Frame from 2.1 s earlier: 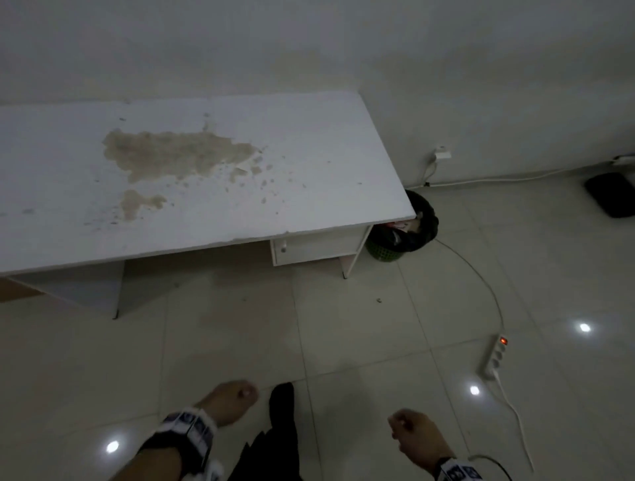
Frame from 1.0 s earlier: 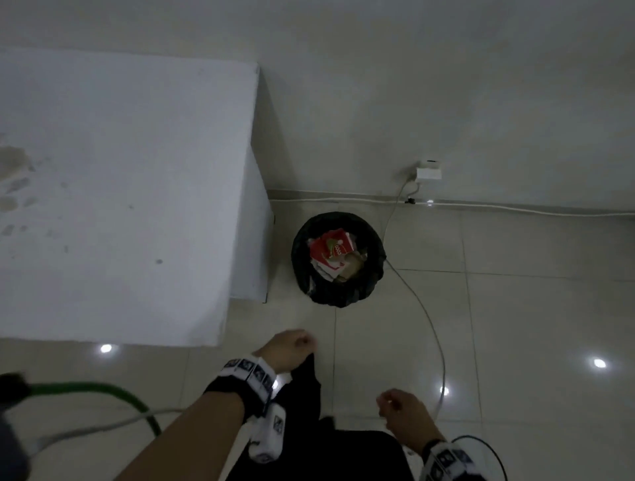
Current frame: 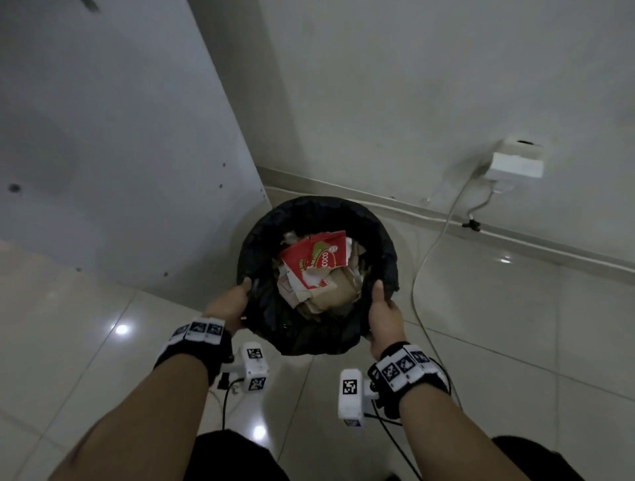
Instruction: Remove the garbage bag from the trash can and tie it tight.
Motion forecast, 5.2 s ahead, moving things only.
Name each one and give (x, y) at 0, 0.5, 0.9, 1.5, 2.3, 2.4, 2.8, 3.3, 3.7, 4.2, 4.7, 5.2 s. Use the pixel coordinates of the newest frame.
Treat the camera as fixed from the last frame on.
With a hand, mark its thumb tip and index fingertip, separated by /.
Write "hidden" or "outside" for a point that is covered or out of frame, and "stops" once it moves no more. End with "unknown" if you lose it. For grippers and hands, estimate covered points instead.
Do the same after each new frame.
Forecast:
black garbage bag with red drawstring: (317, 275) (319, 275) (316, 278) (309, 267) (335, 286) (337, 279) (313, 255) (328, 254) (312, 266) (319, 281) (272, 345) (333, 334)
left hand: (251, 277)/(257, 288) (244, 306)/(258, 301) (239, 293)/(252, 299) (217, 222)/(221, 222) (306, 245)/(283, 230) (298, 254)/(289, 242) (170, 139)/(181, 171) (272, 170)/(256, 134) (181, 93)/(167, 145) (242, 42)/(242, 103) unknown
right hand: (385, 276)/(368, 295) (380, 311)/(370, 306) (385, 308)/(377, 308) (400, 210)/(403, 212) (398, 233)/(395, 235) (382, 239)/(390, 240) (447, 187)/(443, 197) (541, 111)/(526, 113) (540, 64)/(524, 83) unknown

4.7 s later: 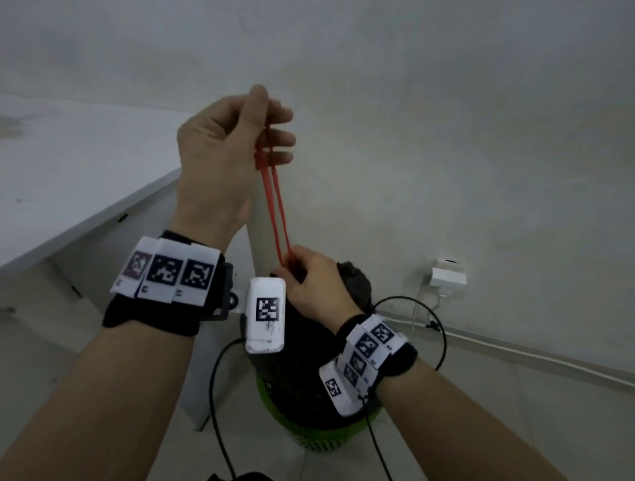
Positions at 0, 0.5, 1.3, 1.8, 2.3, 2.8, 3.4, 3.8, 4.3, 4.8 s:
black garbage bag with red drawstring: (311, 352) (340, 362) (334, 372) (323, 357) (329, 366) (327, 371) (324, 342) (325, 361) (322, 341) (313, 364)
left hand: (257, 93)/(280, 113) (345, 251)/(345, 270) (333, 270)/(333, 251) (312, 254)/(322, 258) (310, 234)/(321, 270) (315, 242)/(324, 277) (305, 313)/(286, 244) (321, 315)/(325, 291) (317, 298)/(293, 287) (303, 295)/(310, 306)
right hand: (274, 268)/(286, 274) (350, 249)/(335, 240) (329, 269)/(321, 271) (344, 295)/(340, 299) (339, 261)/(332, 265) (328, 272)/(320, 277) (423, 273)/(411, 275) (316, 322)/(327, 293) (341, 290)/(335, 270) (309, 354)/(313, 317)

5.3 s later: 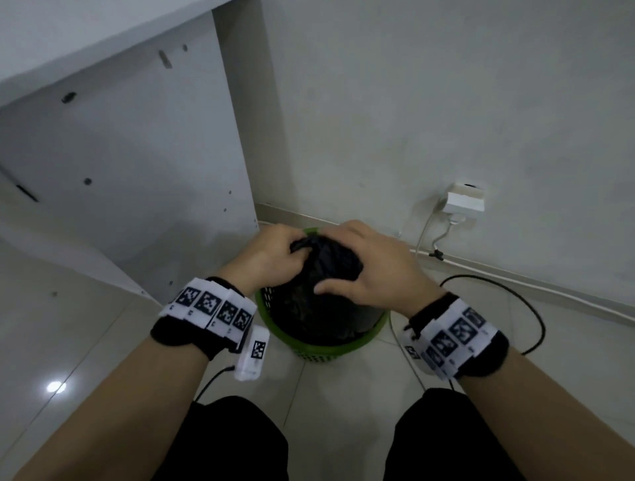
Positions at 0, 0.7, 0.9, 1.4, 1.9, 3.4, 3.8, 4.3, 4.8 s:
black garbage bag with red drawstring: (319, 295) (322, 303) (327, 304) (318, 305) (322, 304) (338, 305) (333, 305) (325, 306) (329, 311)
left hand: (308, 249)/(307, 256) (323, 265)/(321, 269) (325, 298)/(319, 280) (314, 271)/(287, 277) (316, 259)/(289, 277) (320, 273)/(338, 278) (319, 271)/(319, 247) (314, 268)/(322, 265) (332, 286)/(334, 277)
right hand: (319, 277)/(322, 232) (342, 279)/(329, 264) (339, 279)/(332, 281) (324, 271)/(331, 276) (327, 269)/(336, 268) (354, 265)/(366, 288) (350, 270)/(341, 268) (328, 275)/(328, 261) (334, 265)/(333, 263)

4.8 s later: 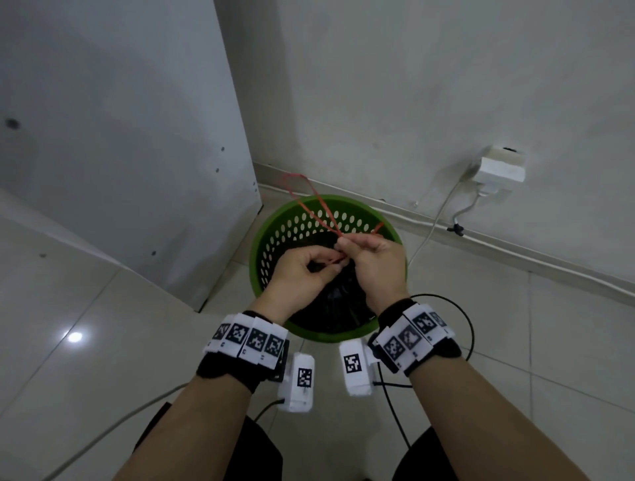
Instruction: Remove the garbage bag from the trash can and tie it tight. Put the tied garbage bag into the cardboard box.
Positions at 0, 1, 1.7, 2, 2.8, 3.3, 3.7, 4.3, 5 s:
black garbage bag with red drawstring: (332, 296) (328, 282) (321, 290) (320, 295) (329, 298) (363, 216) hidden hidden hidden
left hand: (337, 266)/(340, 256) (296, 243)/(270, 270) (306, 244)/(308, 259) (312, 259)/(318, 268) (270, 286)/(269, 289) (279, 283)/(276, 296) outside/(6, 464) unknown
right hand: (341, 242)/(340, 239) (365, 239)/(361, 231) (336, 282)/(331, 244) (296, 283)/(306, 233) (330, 217)/(341, 236) (413, 12)/(445, 50) unknown

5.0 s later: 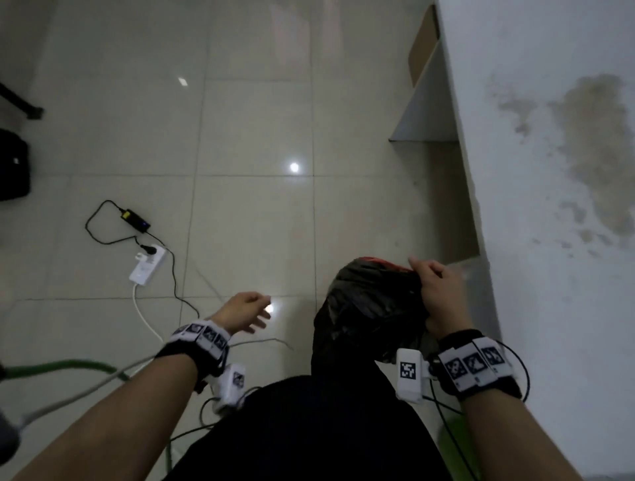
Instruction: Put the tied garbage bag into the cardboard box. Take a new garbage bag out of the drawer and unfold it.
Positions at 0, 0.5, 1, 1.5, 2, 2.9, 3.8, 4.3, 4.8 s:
black garbage bag with red drawstring: (372, 309) (356, 127) outside outside outside (448, 46) (456, 40) stops
left hand: (269, 298)/(269, 308) (272, 124)/(274, 134) (270, 9)/(269, 24) outside outside (448, 24)/(453, 11) outside outside (366, 47)/(362, 53)
right hand: (409, 259)/(411, 275) (378, 96)/(382, 106) outside outside outside (452, 39)/(456, 47) outside outside (357, 61)/(354, 67)

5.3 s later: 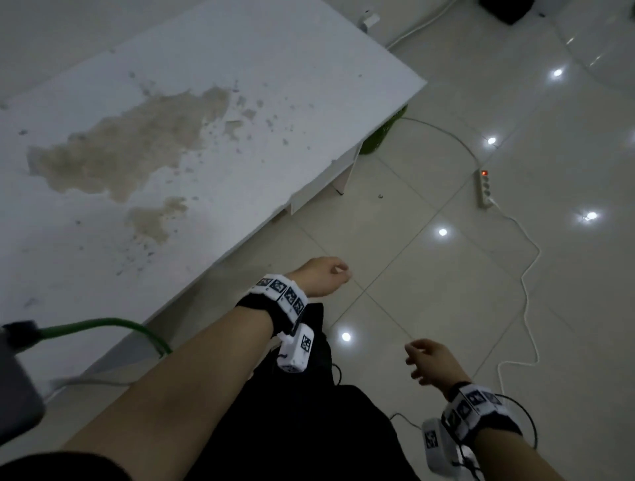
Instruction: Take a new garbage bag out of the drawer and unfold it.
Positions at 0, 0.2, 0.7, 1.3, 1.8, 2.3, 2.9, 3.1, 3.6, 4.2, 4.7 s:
white desk drawer: hidden hidden hidden hidden (374, 145) (384, 164) (382, 164) (382, 165) (383, 163) (359, 139) hidden
folded black garbage bag: hidden hidden hidden hidden hidden (364, 162) (354, 158) (354, 158) (391, 123) (336, 137) (334, 138)
left hand: (350, 275)/(347, 271) (368, 228)/(363, 231) (363, 200)/(358, 202) (329, 146)/(315, 145) (331, 154)/(326, 151) (352, 188)/(357, 162) (348, 186)/(345, 175) (345, 179)/(345, 175) (383, 137)/(382, 126) (335, 167)/(323, 152) (336, 169)/(326, 154)
right hand: (406, 348)/(405, 351) (437, 301)/(436, 307) (402, 151)/(398, 157) (347, 138)/(344, 146) (371, 155)/(374, 168) (383, 178)/(388, 191) (382, 179)/(385, 191) (381, 179)/(386, 191) (382, 178)/(387, 191) (356, 144)/(355, 158) (366, 152)/(365, 167)

